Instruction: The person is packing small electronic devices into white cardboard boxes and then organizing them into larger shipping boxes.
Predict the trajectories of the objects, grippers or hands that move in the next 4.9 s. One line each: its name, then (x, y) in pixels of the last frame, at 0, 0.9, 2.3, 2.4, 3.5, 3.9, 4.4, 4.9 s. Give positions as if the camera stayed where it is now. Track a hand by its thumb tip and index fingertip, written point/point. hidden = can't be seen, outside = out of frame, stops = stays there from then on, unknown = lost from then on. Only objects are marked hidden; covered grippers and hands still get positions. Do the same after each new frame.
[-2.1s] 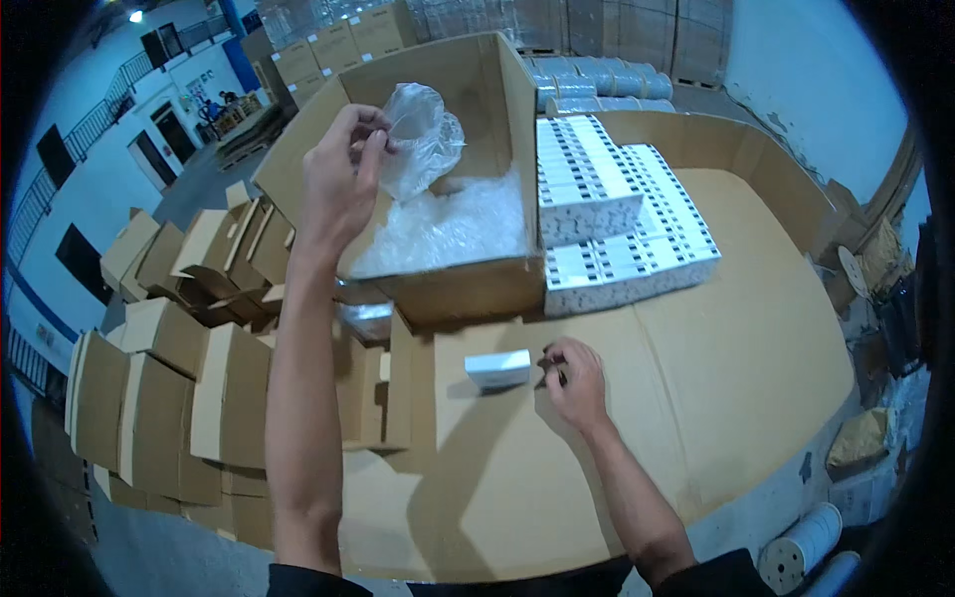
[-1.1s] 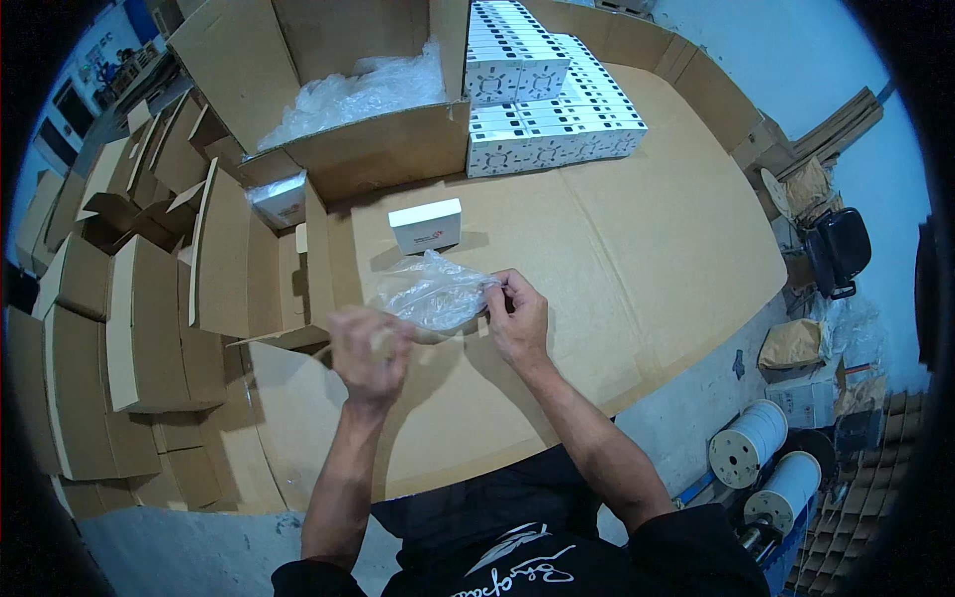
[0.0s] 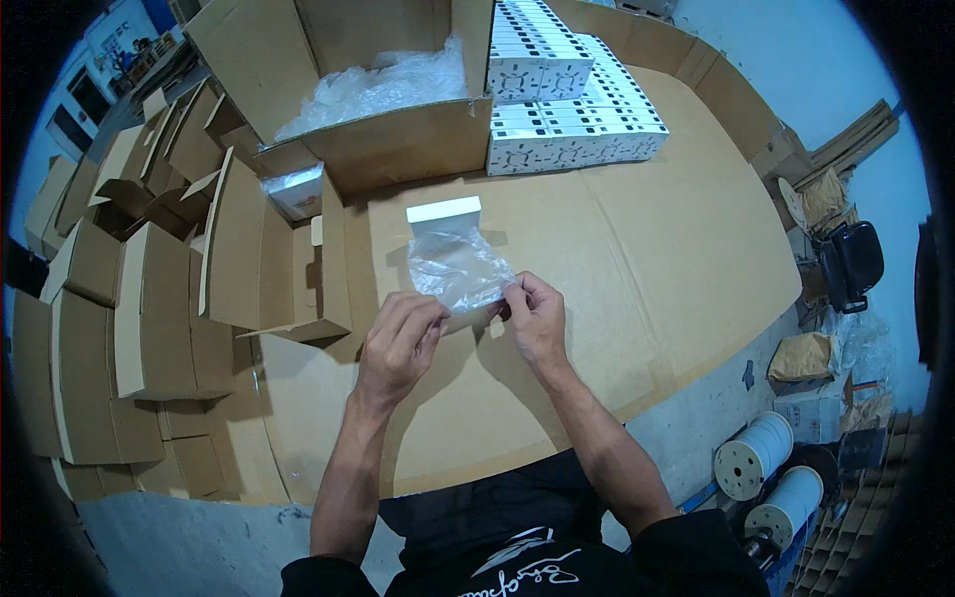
clear plastic bag: (457, 273) (471, 323) (461, 310) (462, 309) (430, 292) (449, 299) (446, 311) (453, 307)
left hand: (435, 323)/(441, 310) (432, 303)/(431, 290) (458, 335)/(435, 301) (458, 334)/(437, 303) (411, 296)/(406, 296) (460, 336)/(426, 290) stops
right hand: (501, 283)/(495, 295) (492, 267)/(488, 270) (491, 272)/(494, 267) (492, 269)/(496, 267) (499, 317)/(497, 316) (480, 270)/(482, 235) (456, 295)/(453, 273) (470, 307)/(454, 279)

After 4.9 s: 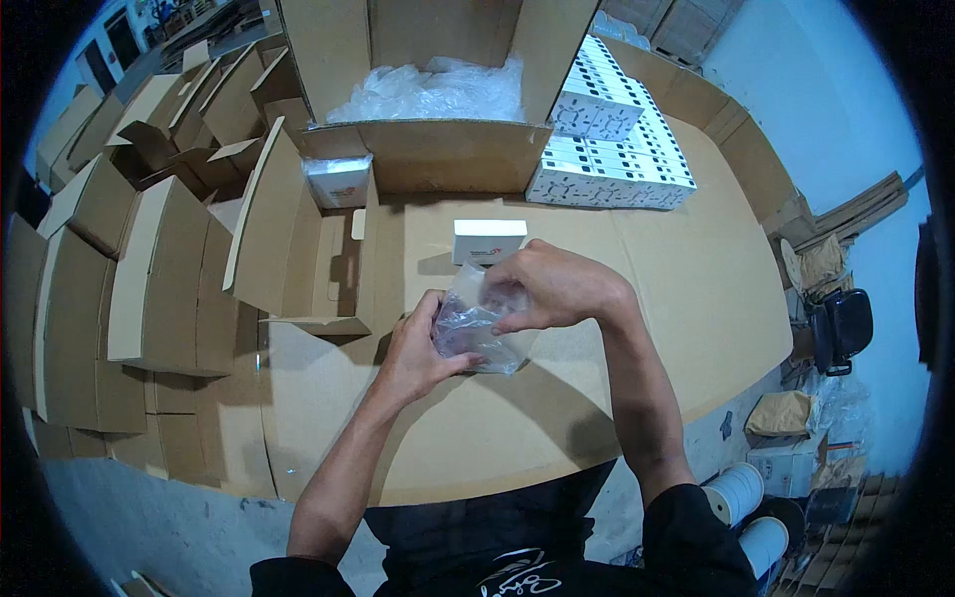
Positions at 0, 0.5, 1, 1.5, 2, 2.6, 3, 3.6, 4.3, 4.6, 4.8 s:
clear plastic bag: (480, 324) (485, 324) (477, 314) (471, 302) (475, 306) (472, 302) (472, 302) (483, 306) (467, 273) (467, 272) (466, 258)
small white device with logo: (489, 240) (489, 240) (489, 240) (485, 240) (516, 208) (504, 240) (498, 250) (483, 286) (465, 276) (466, 283) (468, 266)
left hand: (482, 359)/(455, 307) (485, 362)/(458, 305) (480, 363)/(454, 303) (475, 350)/(443, 287) (475, 353)/(444, 293) (469, 343)/(439, 288) (472, 344)/(441, 293) (467, 297)/(461, 285) (435, 256)/(442, 259) (430, 255)/(432, 247) (429, 255)/(429, 245)
right hand: (500, 327)/(486, 297) (473, 297)/(465, 302) (509, 262)/(497, 218) (508, 254)/(512, 210) (542, 231)/(554, 221) (540, 242)/(548, 235) (537, 251)/(543, 242) (515, 258)/(516, 254) (501, 253)/(486, 244) (510, 247)/(489, 241) (509, 250)/(497, 226)

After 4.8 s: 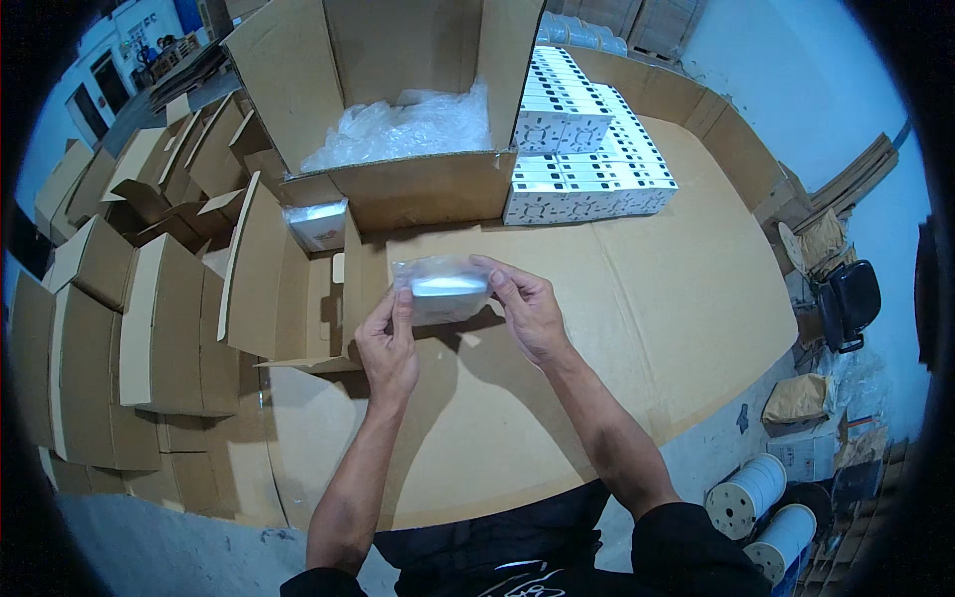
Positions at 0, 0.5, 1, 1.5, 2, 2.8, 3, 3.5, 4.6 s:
clear plastic bag: (443, 290) (449, 297) (448, 310) (449, 307) (451, 307) (448, 310) (442, 314) (411, 214) (319, 234)
small white device with logo: (448, 297) (454, 303) (453, 313) (455, 314) (457, 312) (450, 310) (445, 313) (423, 212) (321, 235)
left hand: (406, 291)/(408, 281) (423, 291)/(422, 275) (437, 305)/(434, 297) (428, 298)/(417, 306) (434, 309)/(409, 306) (448, 318)/(435, 292) (447, 319)/(432, 292) (448, 398)/(436, 364) (449, 386)/(441, 359)
right hand: (484, 278)/(472, 255) (467, 307)/(463, 272) (479, 299)/(477, 297) (490, 285)/(489, 268) (482, 302)/(472, 289) (483, 304)/(470, 277) (479, 313)/(464, 289) (468, 223)/(459, 205) (347, 223)/(345, 213)

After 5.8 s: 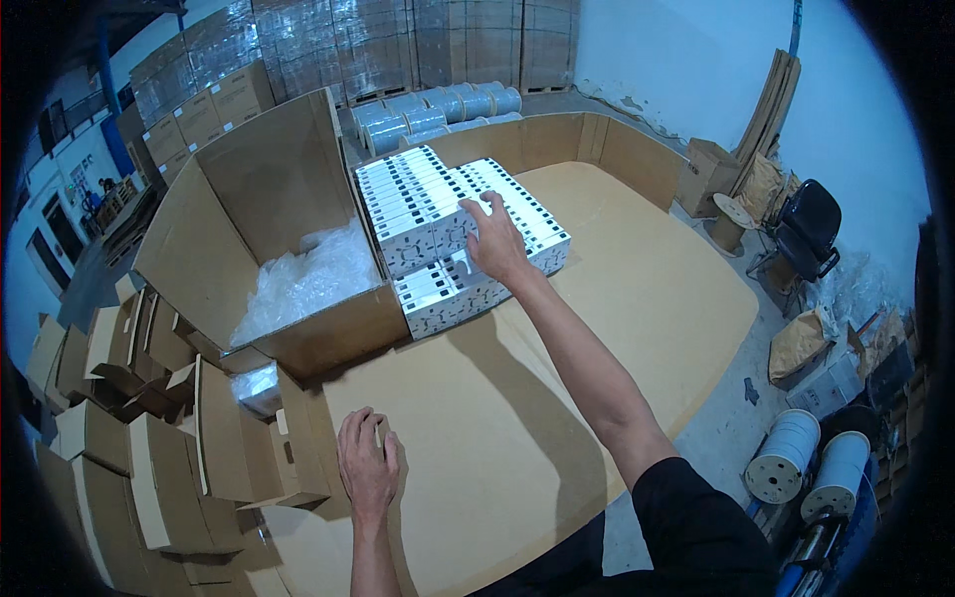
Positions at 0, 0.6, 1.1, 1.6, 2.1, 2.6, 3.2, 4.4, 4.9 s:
small white device with logo: (452, 230) (470, 256) (387, 393) (380, 383) (385, 396) (377, 399) stops
clear plastic bag: hidden hidden hidden hidden hidden hidden hidden (294, 187) (266, 207)
left hand: (388, 439)/(380, 421) (384, 425)/(370, 404) (361, 405)/(363, 392) (370, 408)/(354, 391) (374, 419)/(357, 397) (332, 385)/(326, 375) (361, 246)/(348, 249) (272, 187)/(268, 186) (248, 207)/(252, 204)
right hand: (474, 234)/(465, 201) (490, 262)/(484, 240) (416, 404)/(402, 384) (413, 395)/(415, 378) (416, 402)/(414, 367) (448, 400)/(437, 362) (444, 406)/(434, 370) (438, 400)/(433, 370) (441, 396)/(438, 372)

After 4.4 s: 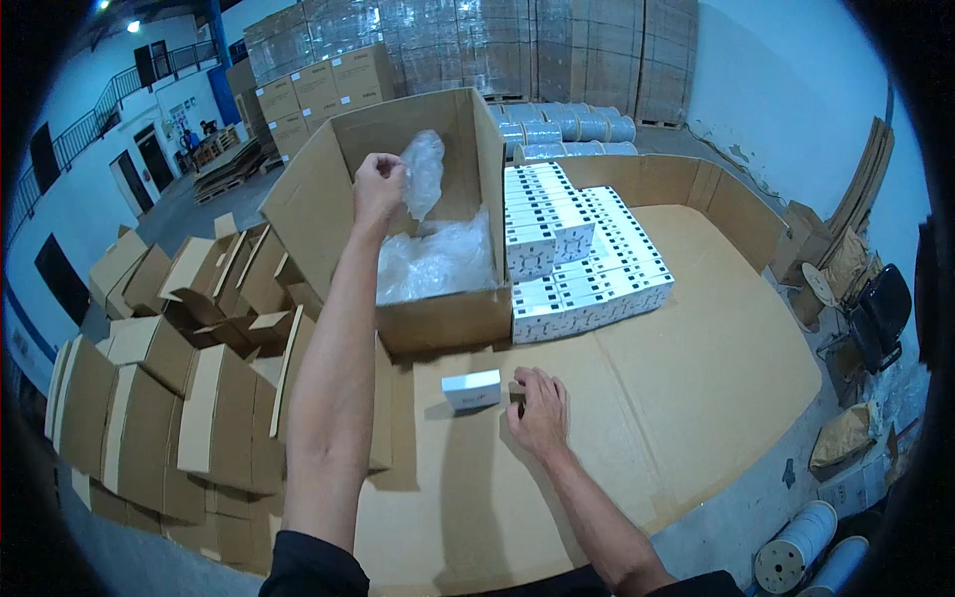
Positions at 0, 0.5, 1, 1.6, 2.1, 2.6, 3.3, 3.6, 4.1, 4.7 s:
clear plastic bag: (422, 175) (398, 188) (480, 434) (479, 441) (489, 444) (480, 434) (456, 437) (489, 456) (486, 444) (510, 431)
left hand: (401, 170)/(396, 167) (380, 183)/(382, 182) (458, 418)/(466, 416) (456, 438)/(443, 422) (450, 437)/(448, 431) (429, 437)/(432, 432) (423, 422)/(438, 429) (465, 439)/(467, 436) (458, 435)/(455, 444) (479, 455)/(475, 453)
right hand: (516, 405)/(519, 376) (519, 402)/(523, 380) (497, 431)/(494, 419) (500, 432)/(503, 436) (514, 433)/(523, 433) (514, 434)/(526, 424) (499, 445)/(505, 441) (508, 436)/(502, 430) (513, 417)/(512, 433) (548, 402)/(542, 420)

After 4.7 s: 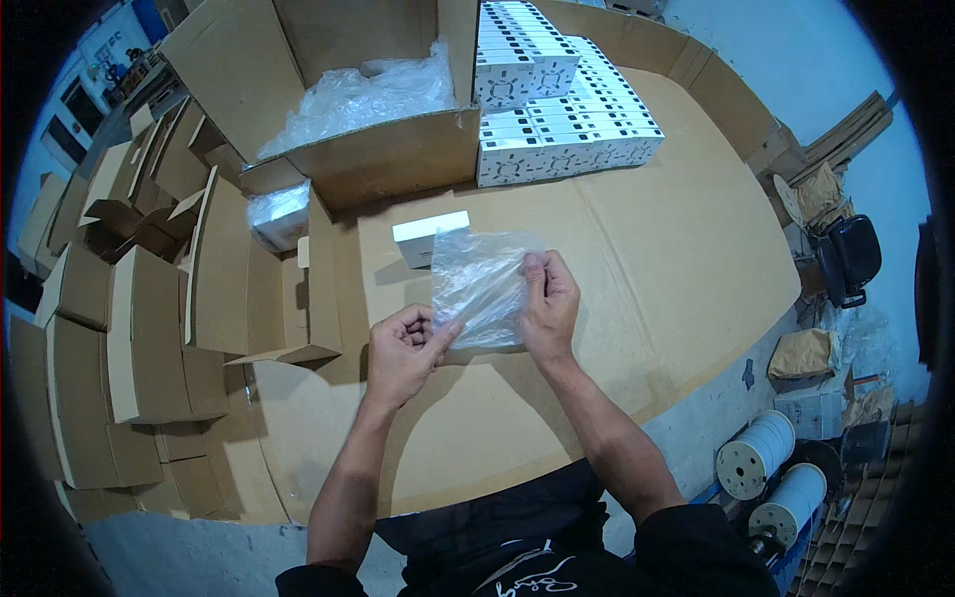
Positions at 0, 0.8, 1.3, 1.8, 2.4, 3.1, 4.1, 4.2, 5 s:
clear plastic bag: (485, 291) (452, 329) (447, 320) (458, 313) (455, 309) (453, 308) (455, 306) (455, 312) (448, 289)
left hand: (449, 324)/(443, 322) (409, 293)/(420, 303) (391, 293)/(403, 287) (462, 342)/(439, 295) (461, 338)/(439, 291) (457, 332)/(438, 291) (472, 346)/(445, 293) (474, 349)/(447, 293) (458, 337)/(428, 289)
right hand: (531, 254)/(524, 278) (474, 289)/(471, 294) (497, 267)/(479, 265) (510, 250)/(499, 252) (479, 273)/(475, 259) (478, 277)/(474, 265) (463, 311)/(436, 294) (460, 309)/(437, 293) (468, 238)/(463, 197)

